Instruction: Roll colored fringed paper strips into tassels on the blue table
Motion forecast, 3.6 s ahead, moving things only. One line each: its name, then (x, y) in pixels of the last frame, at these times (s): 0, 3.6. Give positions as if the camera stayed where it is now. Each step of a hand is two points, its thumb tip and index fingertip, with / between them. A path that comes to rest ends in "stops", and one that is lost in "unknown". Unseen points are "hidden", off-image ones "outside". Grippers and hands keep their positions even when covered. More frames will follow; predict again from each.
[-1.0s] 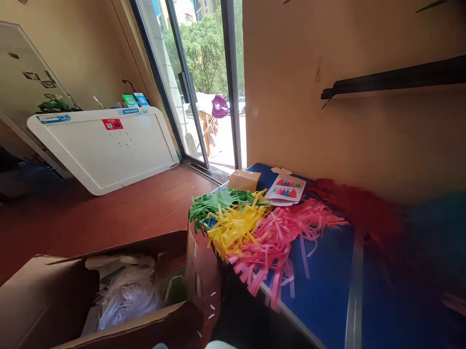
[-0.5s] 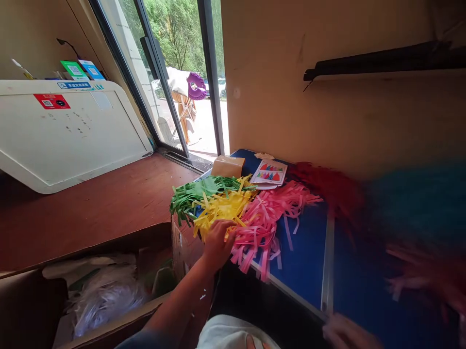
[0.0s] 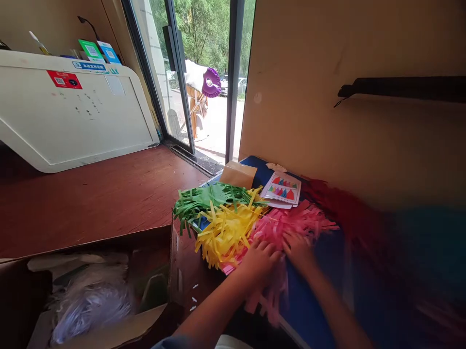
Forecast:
pink fringed paper sheet: (280, 236) (406, 325)
left hand: (280, 268)/(281, 254) (317, 256)/(328, 252)
right hand: (285, 240)/(280, 234) outside

